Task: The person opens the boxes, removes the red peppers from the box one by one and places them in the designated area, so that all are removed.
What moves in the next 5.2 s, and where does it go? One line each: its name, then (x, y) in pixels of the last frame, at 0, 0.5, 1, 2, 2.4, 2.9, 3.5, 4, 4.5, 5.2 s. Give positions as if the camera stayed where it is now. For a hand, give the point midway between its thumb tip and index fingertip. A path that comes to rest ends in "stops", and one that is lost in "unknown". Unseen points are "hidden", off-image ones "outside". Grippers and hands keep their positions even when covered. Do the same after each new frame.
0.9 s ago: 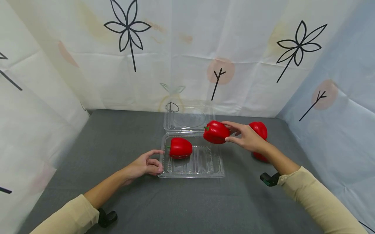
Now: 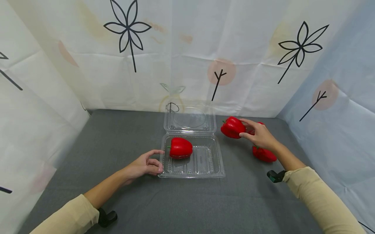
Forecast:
right hand: (240, 128) (243, 131) (241, 133) (242, 128) (230, 126) (209, 131) (190, 144) (182, 146) stops

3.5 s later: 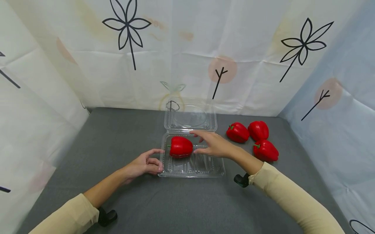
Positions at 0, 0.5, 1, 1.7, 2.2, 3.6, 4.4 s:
red bell pepper: (182, 147) (182, 147) (180, 148) (181, 148) (186, 146) (230, 139) (240, 143)
right hand: (191, 143) (183, 145) (181, 147) (182, 146) (188, 146) (233, 140) (244, 144)

